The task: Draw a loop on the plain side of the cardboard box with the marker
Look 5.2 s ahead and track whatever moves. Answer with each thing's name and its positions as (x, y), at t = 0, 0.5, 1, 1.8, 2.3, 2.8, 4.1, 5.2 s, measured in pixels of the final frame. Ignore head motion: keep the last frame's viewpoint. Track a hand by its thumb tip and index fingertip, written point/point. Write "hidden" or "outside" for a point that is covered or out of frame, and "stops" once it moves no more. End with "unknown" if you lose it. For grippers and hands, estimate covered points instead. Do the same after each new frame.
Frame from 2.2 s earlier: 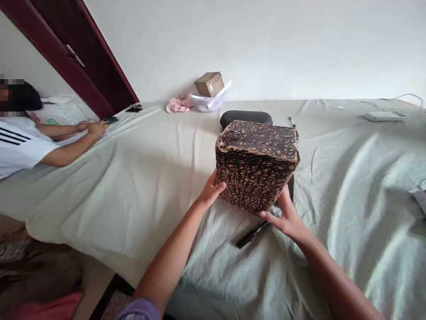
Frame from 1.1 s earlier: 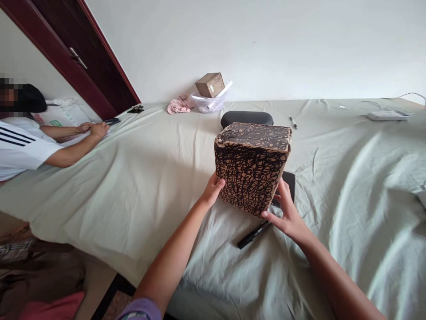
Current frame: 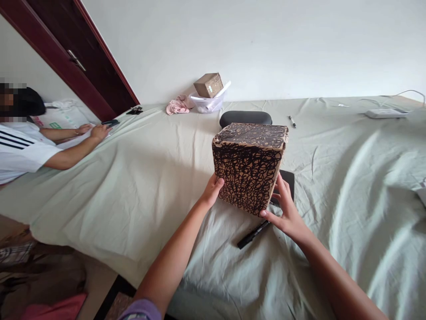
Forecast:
cardboard box with black doodles: (249, 167) (246, 170) (246, 168) (258, 174) (265, 174) (261, 172) (243, 163) (238, 161)
black marker cap: (244, 242) (244, 242) (244, 242) (244, 242) (244, 242) (244, 242) (238, 232) (245, 212)
left hand: (222, 178)/(231, 170) (219, 167)/(220, 157) (224, 172)/(226, 161) (223, 173)/(227, 161) (230, 175)/(230, 163) (233, 194)/(229, 162) (226, 180)/(217, 158) (225, 176)/(216, 158)
right hand: (258, 210)/(279, 172) (258, 209)/(271, 177) (260, 206)/(269, 180) (271, 198)/(271, 176) (274, 198)/(277, 176) (265, 198)/(278, 170) (238, 233)/(241, 233) (277, 230)/(254, 208)

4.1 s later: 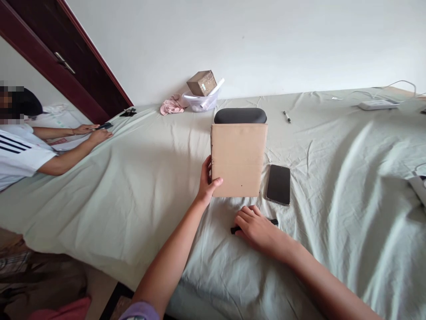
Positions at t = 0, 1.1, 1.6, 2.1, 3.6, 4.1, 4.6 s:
cardboard box with black doodles: (238, 160) (233, 158) (230, 159) (230, 161) (237, 158) (218, 151) (220, 151)
black marker: (257, 226) hidden (226, 140) (231, 141) (304, 177) (281, 195) (248, 211)
black marker cap: (236, 229) (242, 208) stops
left hand: (221, 178)/(212, 157) (220, 174)/(211, 157) (221, 173)/(211, 158) (227, 175)/(213, 160) (225, 175)/(213, 159) (210, 168)/(200, 157) (212, 169)/(202, 157)
right hand: (236, 230)/(239, 230) (274, 226)/(250, 205) (213, 129)/(218, 128) (220, 134)/(217, 133) (289, 173)/(289, 164) (264, 194)/(259, 185) (244, 210)/(233, 203)

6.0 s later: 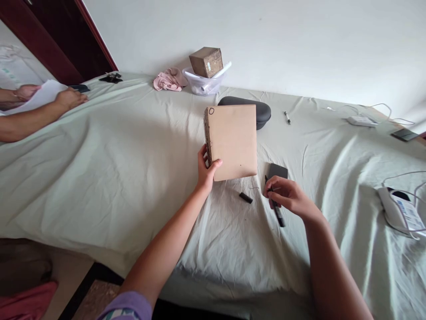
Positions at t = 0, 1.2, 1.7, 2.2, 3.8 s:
black marker: (276, 205) hidden (257, 190) (265, 193) (253, 216)
black marker cap: (246, 197) (233, 195) hidden hidden (238, 220)
right hand: (267, 193)/(267, 191) (236, 197)/(237, 197) (254, 191)/(255, 202) (271, 186)/(265, 203) (269, 176)/(273, 178)

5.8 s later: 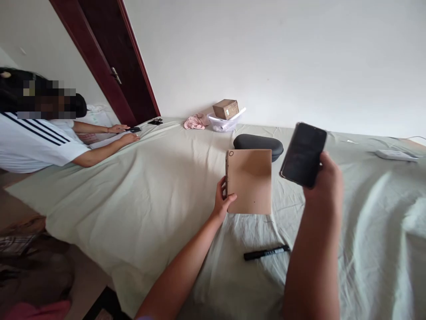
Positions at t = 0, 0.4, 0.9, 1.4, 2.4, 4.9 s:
cardboard box with black doodles: (249, 181) (247, 181) (242, 175) (254, 186) (242, 165) (239, 165)
black smartphone: (303, 155) (280, 193) (276, 202) stops
left hand: (235, 194)/(226, 178) (233, 193)/(226, 177) (228, 187)/(224, 177) (231, 183)/(245, 196) (236, 200)/(220, 175) (224, 185)/(226, 176)
right hand: (323, 154)/(308, 156) (284, 183)/(284, 187) (267, 170)/(264, 171) (259, 166)/(263, 163) (252, 177)/(252, 164) (251, 193)/(253, 154)

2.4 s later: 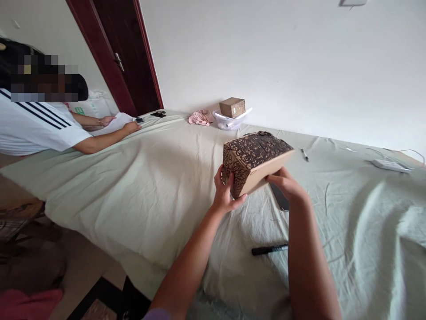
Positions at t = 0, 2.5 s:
left hand: (247, 197)/(234, 171) (237, 181)/(237, 173)
right hand: (265, 175)/(265, 163) (269, 191)/(269, 152)

